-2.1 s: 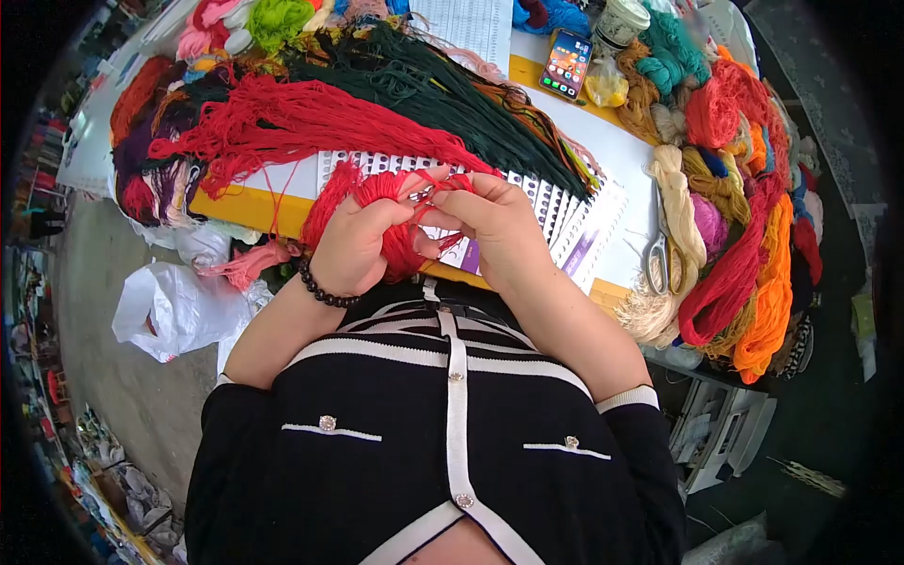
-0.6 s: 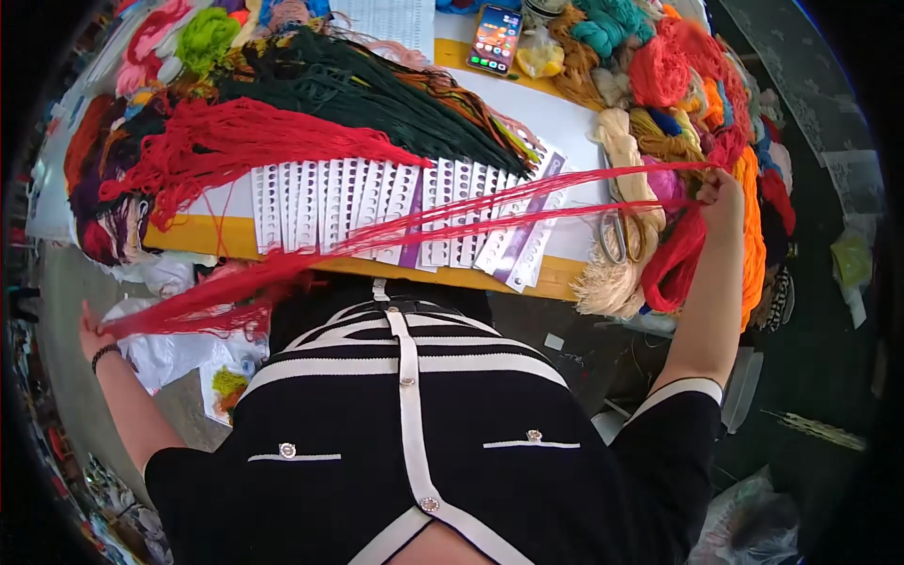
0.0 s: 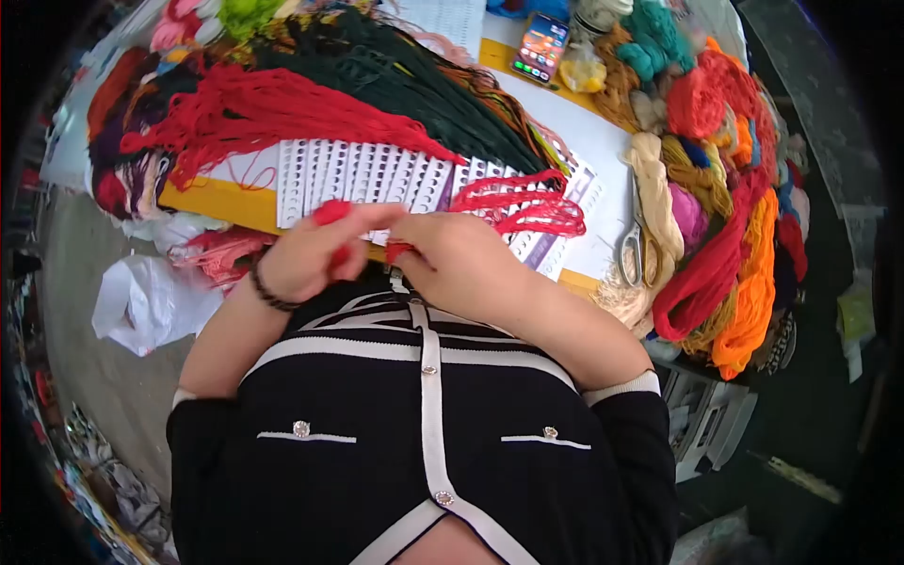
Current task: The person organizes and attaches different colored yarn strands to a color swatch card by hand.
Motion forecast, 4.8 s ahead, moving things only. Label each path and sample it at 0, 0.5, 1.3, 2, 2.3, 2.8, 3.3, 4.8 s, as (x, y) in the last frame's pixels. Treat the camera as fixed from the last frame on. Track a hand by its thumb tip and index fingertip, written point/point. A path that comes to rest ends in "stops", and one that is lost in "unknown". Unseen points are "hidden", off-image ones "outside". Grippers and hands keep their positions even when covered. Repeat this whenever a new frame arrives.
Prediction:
red yarn skein: (333, 226) (371, 211) (443, 133) (440, 133) (433, 130) (441, 136) (365, 182) (320, 187)
small bunch of red yarn strands: (516, 209) (486, 221) (594, 219) (590, 214) (584, 216) (527, 190) (438, 141) hidden
left hand: (355, 214)/(386, 219) (420, 232)/(432, 228) (479, 147)/(479, 155) (470, 165)/(466, 155) (459, 158)/(455, 145) (486, 155)/(489, 133) (389, 94)/(401, 97) (355, 196)/(385, 166)
right hand: (415, 258)/(402, 239) (560, 220)/(541, 205) (491, 163)/(490, 181) (490, 157)/(495, 178) (496, 160)/(493, 170) (512, 156)/(506, 159) (504, 167)/(500, 164) (382, 184)/(365, 187)

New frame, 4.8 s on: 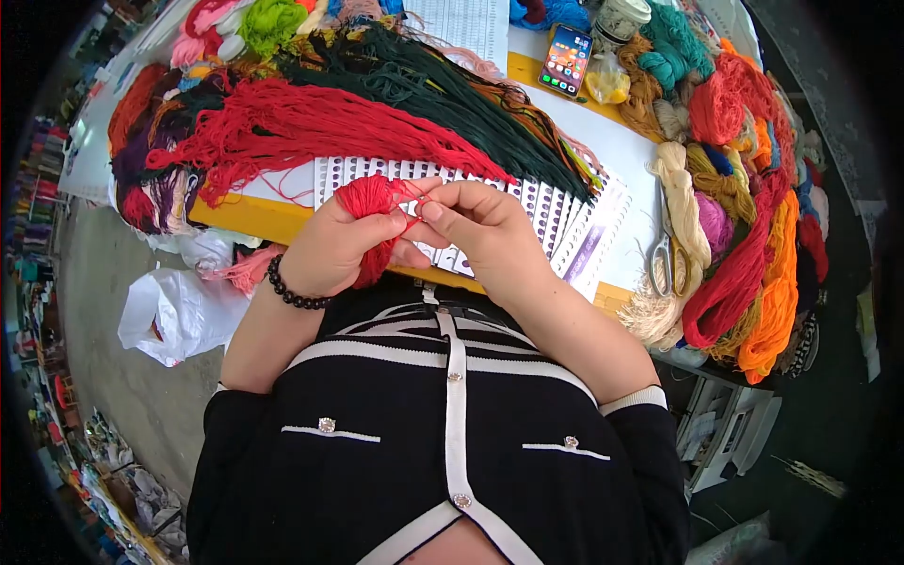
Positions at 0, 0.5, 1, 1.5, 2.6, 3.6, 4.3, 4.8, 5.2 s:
red yarn skein: (370, 209) (363, 206) (387, 209) (373, 204) (387, 206) (377, 202) (380, 203) (385, 207) (289, 267)
left hand: (406, 219)/(432, 188) (384, 212)/(409, 180) (412, 231)/(438, 191) (407, 212)/(427, 199) (411, 227)/(432, 179) (403, 203)/(425, 179) (406, 220)/(428, 174) (412, 212)/(438, 188) (155, 232)/(157, 211)
right hand: (432, 207)/(416, 209) (481, 168)/(457, 171) (417, 213)/(411, 223) (422, 214)/(414, 208) (417, 194)/(415, 203) (435, 194)/(428, 193) (426, 202)/(420, 207) (427, 213)/(421, 218) (685, 193)/(677, 186)

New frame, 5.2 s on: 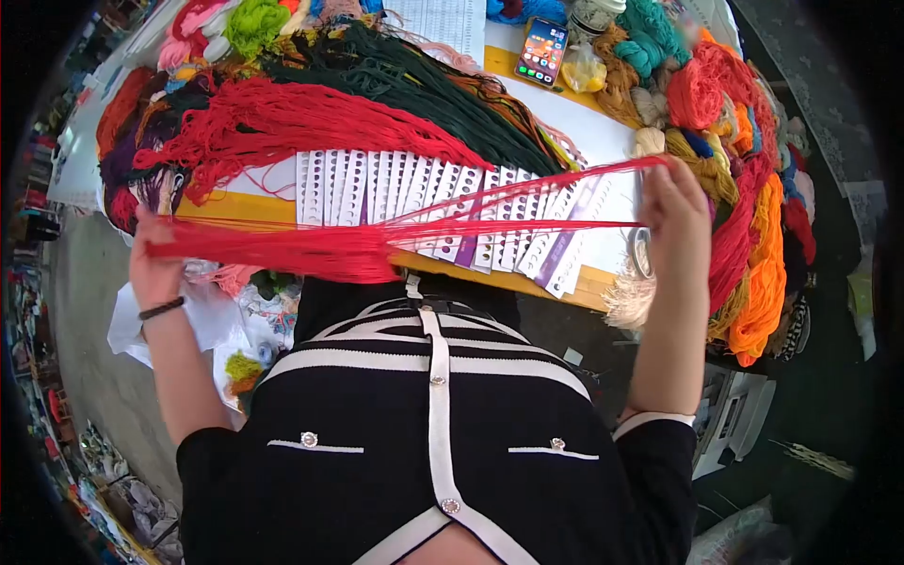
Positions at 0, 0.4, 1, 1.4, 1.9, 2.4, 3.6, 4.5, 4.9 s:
red yarn skein: (268, 250) (215, 255) (415, 225) (405, 224) (425, 119) (483, 144) (480, 144) (278, 144) (391, 165)
small bunch of red yarn strands: (537, 205) (571, 218) (557, 222) (503, 246) (626, 256) (620, 226) (551, 198) (397, 111) hidden
left hand: (141, 228)/(144, 207) (102, 250)/(107, 237) (441, 226)/(458, 255) (459, 245)/(456, 248) (464, 128)/(479, 130) (518, 165)/(516, 165) (520, 163)/(524, 144) (265, 21)/(274, 15) (420, 175)/(447, 149)
right hand: (659, 166)/(652, 160) (751, 211)/(746, 213) (457, 268)/(449, 254) (527, 259)/(514, 238) (606, 175)/(603, 174) (524, 169)/(520, 186) (541, 165)/(536, 162) (524, 180)/(521, 176) (462, 170)/(457, 167)

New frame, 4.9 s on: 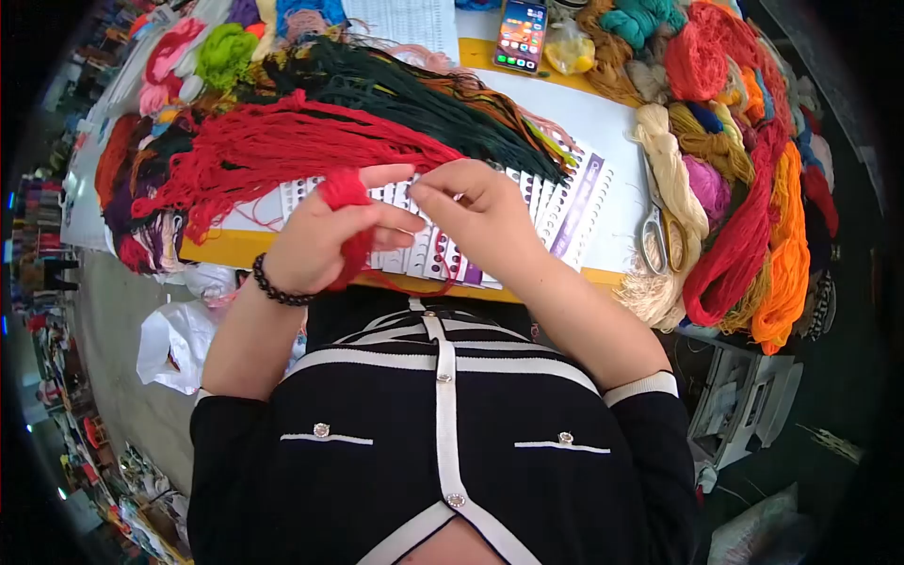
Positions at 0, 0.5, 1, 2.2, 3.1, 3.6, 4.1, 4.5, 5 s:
red yarn skein: (347, 205) (331, 230) (346, 232) (343, 227) (337, 225) (336, 230) (339, 227) stops
left hand: (377, 212)/(407, 174) (361, 254)/(391, 204) (378, 256)/(397, 202) (371, 250)/(391, 198) (356, 238)/(381, 193) (365, 236)/(385, 201) (352, 246)/(383, 196) (376, 248)/(393, 196) (360, 244)/(390, 199)
right hand: (425, 197)/(421, 192) (382, 228)/(369, 230) (376, 234)/(372, 237) (372, 224)/(370, 238) (385, 210)/(381, 216) (375, 225)/(370, 224) (399, 212)/(385, 216) (376, 231)/(373, 233) (378, 230)/(370, 224)

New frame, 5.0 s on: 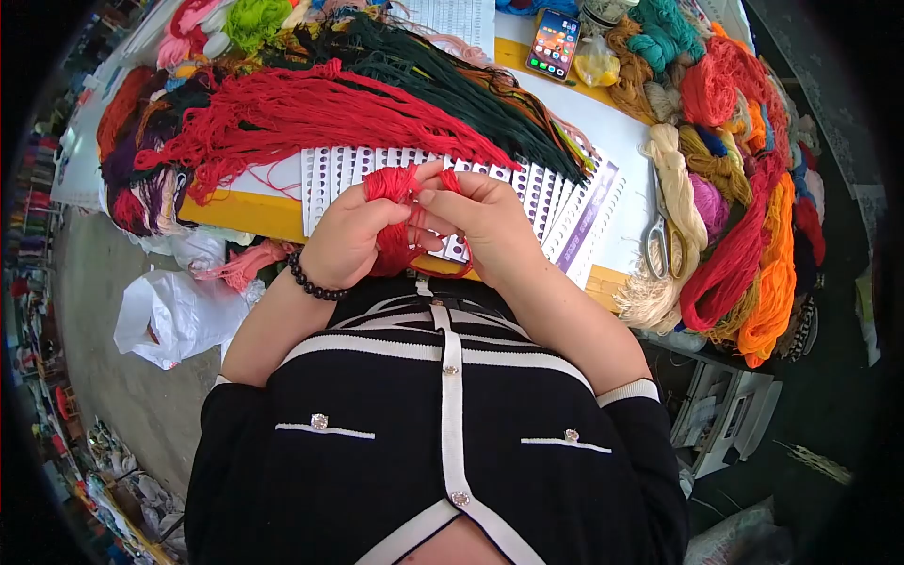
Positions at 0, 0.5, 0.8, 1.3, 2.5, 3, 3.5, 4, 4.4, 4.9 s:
red yarn skein: (390, 189) (382, 203) (288, 245) (242, 246) (427, 136) (508, 142) (508, 139) (502, 128) (523, 151) (407, 182)
small bunch of red yarn strands: hidden hidden (555, 203) (644, 234) (632, 263) (641, 248) (638, 245) (630, 238) (567, 196) (492, 140)
left hand: (406, 209)/(436, 171) (391, 212)/(419, 186) (148, 224)/(156, 187) (110, 258)/(109, 243) (474, 148)/(485, 147) (539, 157)/(539, 164) (534, 173)/(530, 162) (541, 161)/(536, 148) (548, 173)/(557, 148) (432, 78)/(444, 79)
right hand: (429, 196)/(419, 189) (436, 197)/(430, 191) (699, 178)/(691, 174) (783, 234)/(781, 236) (740, 202)/(738, 196) (552, 173)/(546, 185) (548, 169)/(550, 185) (554, 170)/(550, 180) (568, 169)/(564, 169) (556, 178)/(553, 176)

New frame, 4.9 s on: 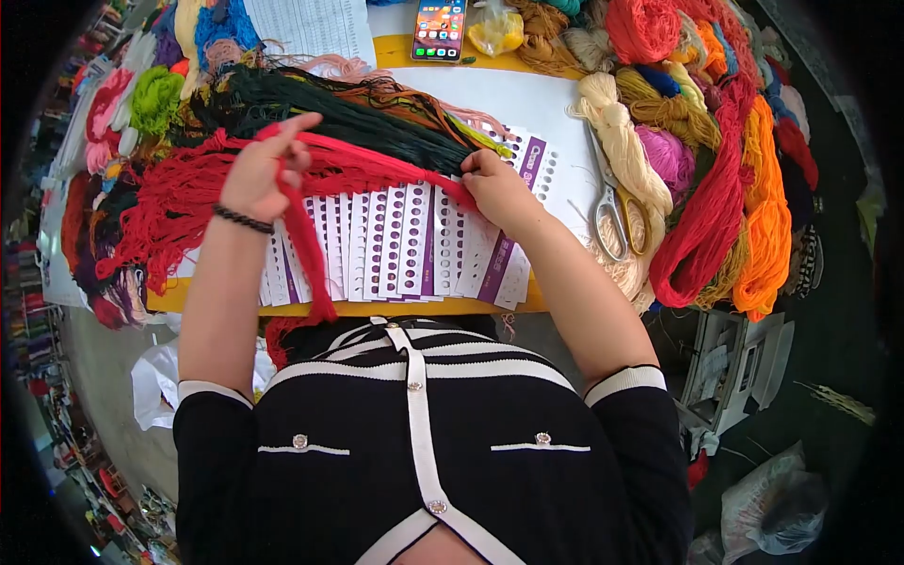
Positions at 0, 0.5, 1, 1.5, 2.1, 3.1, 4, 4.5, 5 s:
red yarn skein: (302, 240) (257, 251) (185, 262) (48, 290) (211, 281) (201, 275) (206, 273) (212, 270) (210, 261)
small bunch of red yarn strands: (381, 161) (346, 159) (272, 138) hidden hidden hidden hidden hidden hidden
left hand: (291, 127)/(310, 118) (257, 138)/(259, 108) (108, 143)/(122, 119) unknown
right hand: (467, 179)/(463, 176) (455, 179)/(453, 173) (430, 210)/(431, 198) (394, 244)/(388, 218) (306, 208)/(306, 210) (250, 268)/(240, 263) (265, 261)/(260, 258) (269, 262)/(262, 260) (303, 211)/(289, 213)

